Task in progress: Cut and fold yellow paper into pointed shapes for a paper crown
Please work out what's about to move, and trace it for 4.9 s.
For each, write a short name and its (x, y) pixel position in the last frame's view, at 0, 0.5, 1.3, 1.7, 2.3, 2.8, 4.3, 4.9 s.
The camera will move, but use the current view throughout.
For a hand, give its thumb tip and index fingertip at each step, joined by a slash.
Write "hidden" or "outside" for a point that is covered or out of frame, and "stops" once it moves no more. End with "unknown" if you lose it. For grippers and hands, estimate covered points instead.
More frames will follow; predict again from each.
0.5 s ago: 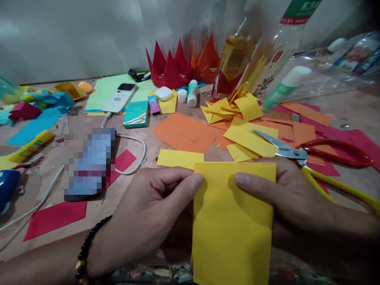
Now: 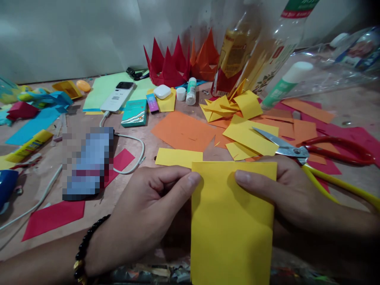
folded yellow paper sheet: (232, 223) (231, 221) (232, 216) (216, 181) (218, 163) (217, 161) (221, 167) (227, 195)
left hand: (203, 174)/(205, 203) (201, 172)/(201, 196) (212, 179)/(207, 206) (197, 161)/(202, 174) (207, 168)/(213, 181) (209, 170)/(218, 179) (202, 164)/(204, 187) (195, 156)/(193, 176)
right hand: (226, 178)/(218, 181) (229, 182)/(221, 186) (232, 168)/(219, 172) (225, 174)/(215, 162) (220, 176)/(214, 148) (219, 179)/(214, 150) (233, 161)/(218, 149) (234, 165)/(226, 176)

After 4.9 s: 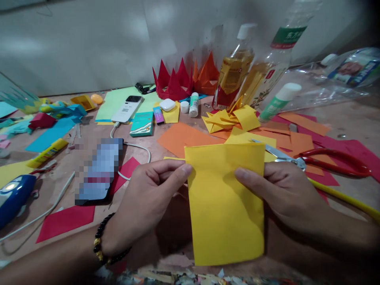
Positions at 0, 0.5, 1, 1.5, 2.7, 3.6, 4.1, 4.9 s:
folded yellow paper sheet: (226, 203) (226, 209) (227, 229) (211, 208) (265, 217) (223, 209) (230, 226) (229, 229)
left hand: (197, 166)/(196, 184) (195, 165)/(197, 179) (203, 171)/(205, 191) (181, 154)/(186, 164) (188, 154)/(186, 150) (195, 171)/(201, 186) (192, 170)/(199, 190) (193, 175)/(201, 201)
right hand: (232, 175)/(226, 185) (229, 175)/(224, 195) (234, 166)/(229, 196) (223, 184)/(234, 218) (263, 196)/(238, 182) (232, 173)/(235, 192) unknown

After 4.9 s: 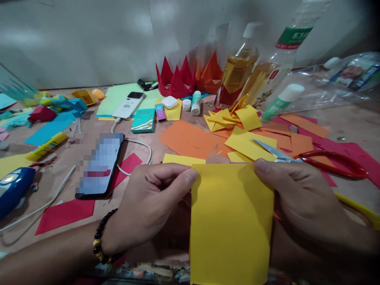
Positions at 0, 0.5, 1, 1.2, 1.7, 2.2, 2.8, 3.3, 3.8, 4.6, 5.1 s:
folded yellow paper sheet: (230, 224) (230, 224) (223, 228) (220, 219) (240, 249) (220, 252) (186, 201) (199, 245) (223, 204) (219, 201) (216, 194)
left hand: (195, 171)/(203, 196) (204, 176)/(205, 194) (202, 170)/(201, 199) (197, 165)/(192, 195) (213, 192)/(210, 220) (233, 224)/(210, 229) (184, 138)/(176, 152) (214, 186)/(206, 200) (175, 142)/(201, 169) (194, 162)/(191, 185) (194, 159)/(191, 180)
right hand: (248, 166)/(227, 174) (241, 170)/(227, 186) (234, 175)/(227, 194) (232, 178)/(231, 201) (239, 207)/(246, 237) (222, 233)/(250, 255) (245, 223)/outside (248, 218)/(252, 198) (242, 179)/(233, 175) (244, 155)/(247, 185) (242, 154)/(252, 193)

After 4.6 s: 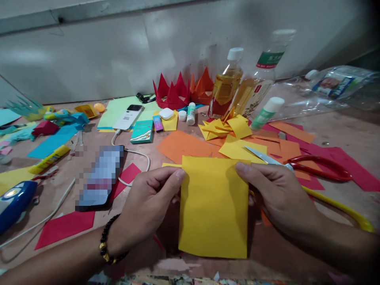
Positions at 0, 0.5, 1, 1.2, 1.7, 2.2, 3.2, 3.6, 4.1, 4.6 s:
folded yellow paper sheet: (214, 207) (211, 201) (224, 237) (211, 257) (190, 201) (219, 186) (212, 261) (207, 238) (205, 245) (199, 233)
left hand: (188, 172)/(186, 193) (188, 169)/(186, 188) (180, 166)/(186, 190) (216, 207)/(215, 228) (180, 155)/(178, 166) unknown
right hand: (233, 164)/(239, 192) (231, 163)/(244, 199) (218, 185)/(244, 219) (210, 227)/(250, 255) (255, 212)/(285, 278) (228, 182)/(220, 185) (211, 232)/(247, 254) outside (318, 195)/(298, 166) unknown

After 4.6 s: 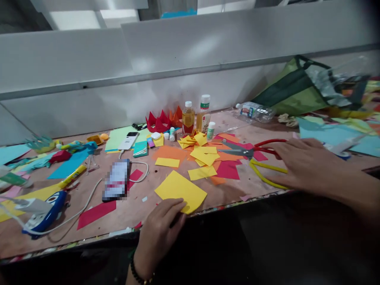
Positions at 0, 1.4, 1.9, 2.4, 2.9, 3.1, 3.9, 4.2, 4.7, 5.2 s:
folded yellow paper sheet: (180, 192) (192, 214) (192, 218) (193, 221) (193, 224) (194, 227) (189, 222) (189, 222) (195, 229) (198, 228)
scissors with red and yellow handles: hidden (260, 236) (262, 232) (255, 230) (256, 221) (258, 224) (265, 239) (262, 238) (246, 228) (249, 228)
left hand: (183, 212)/(187, 205) (196, 245)/(208, 237) unknown

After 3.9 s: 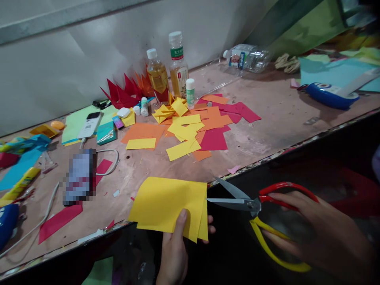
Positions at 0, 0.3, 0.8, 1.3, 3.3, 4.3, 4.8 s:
folded yellow paper sheet: (172, 207) (172, 207) (180, 211) (182, 211) (186, 223) (184, 221) (184, 224)
scissors with red and yellow handles: (254, 207) (251, 207) (234, 202) (238, 202) hidden (242, 198) (228, 205)
left hand: (188, 202)/(195, 205) (193, 205)/(197, 206) (197, 215)/(192, 208) (191, 213)/(184, 207) (167, 215)/(160, 207) (166, 214)/(161, 205) (176, 221)/(168, 220)
right hand: (269, 221)/(266, 199) (265, 222)/(264, 200) (245, 218)/(249, 194) (252, 218)/(254, 193) unknown

